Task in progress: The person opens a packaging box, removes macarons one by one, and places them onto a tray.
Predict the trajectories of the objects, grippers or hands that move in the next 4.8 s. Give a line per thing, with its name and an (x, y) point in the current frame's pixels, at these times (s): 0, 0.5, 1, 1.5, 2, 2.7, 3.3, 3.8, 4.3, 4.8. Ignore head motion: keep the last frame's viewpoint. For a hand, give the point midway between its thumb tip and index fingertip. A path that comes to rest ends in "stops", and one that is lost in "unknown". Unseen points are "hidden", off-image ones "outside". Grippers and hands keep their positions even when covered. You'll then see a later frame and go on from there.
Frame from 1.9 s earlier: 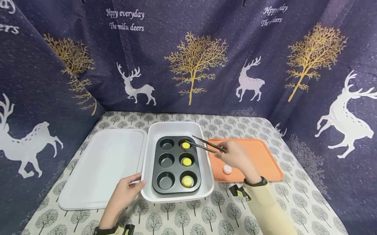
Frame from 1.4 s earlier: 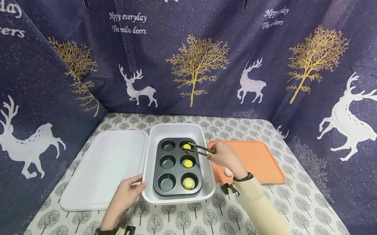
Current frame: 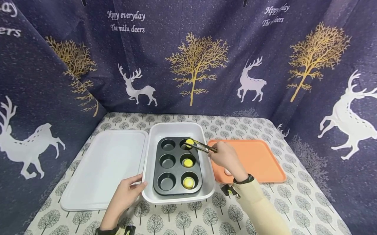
metal tongs: (201, 146) (212, 144) (227, 144) (240, 147) (250, 150) (254, 153) (253, 154) (251, 148) (241, 148) (232, 149)
yellow macaron: (190, 142) (198, 138) (212, 136) (226, 138) (237, 141) (243, 146) stops
right hand: (212, 157) (221, 156) (234, 156) (247, 157) (256, 160) (260, 162) (260, 163) (258, 157) (248, 155) (239, 157)

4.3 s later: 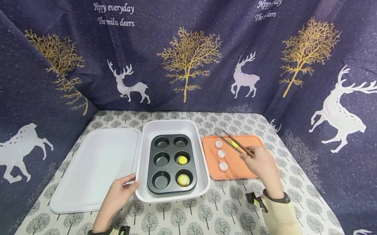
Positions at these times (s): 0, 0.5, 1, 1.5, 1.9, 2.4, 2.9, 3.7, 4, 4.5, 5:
metal tongs: (235, 144) (225, 146) (211, 152) (202, 161) (198, 163) (195, 164) (196, 162) (214, 153) (225, 154) (242, 157) (250, 159)
yellow macaron: (183, 160) (183, 160) (183, 160) (183, 160) (183, 160) (182, 160) (181, 157) (195, 142) (205, 142) (223, 144) (232, 148)
right hand: (242, 152) (233, 154) (220, 161) (211, 169) (207, 172) (205, 174) (207, 172) (222, 162) (232, 162) (250, 164) (257, 167)

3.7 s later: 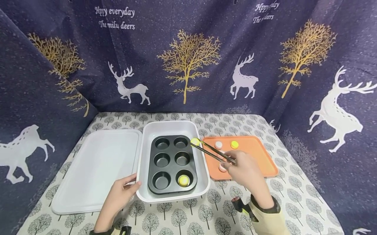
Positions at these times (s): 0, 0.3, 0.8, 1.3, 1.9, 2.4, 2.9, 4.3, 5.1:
metal tongs: (213, 153) (225, 153) (241, 156) (249, 159) (253, 162) (252, 162) (254, 159) (214, 166) (204, 182)
yellow macaron: (195, 142) (205, 142) (222, 144) (232, 148) (237, 153) stops
right hand: (221, 161) (232, 161) (249, 163) (256, 166) (261, 170) (260, 170) (262, 167) (222, 173) (214, 189)

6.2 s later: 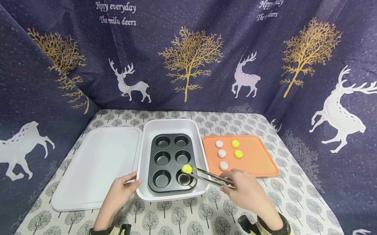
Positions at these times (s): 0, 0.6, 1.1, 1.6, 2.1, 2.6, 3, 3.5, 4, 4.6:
metal tongs: (209, 177) (230, 165) (246, 164) (256, 169) (259, 172) (259, 174) (259, 175) (264, 174) (263, 158) (260, 161)
yellow macaron: (187, 169) (206, 153) (223, 151) (236, 156) (241, 161) (242, 163) stops
right hand: (219, 184) (239, 174) (253, 172) (264, 177) (268, 180) (269, 181) (269, 182) (272, 180) (271, 166) (267, 175)

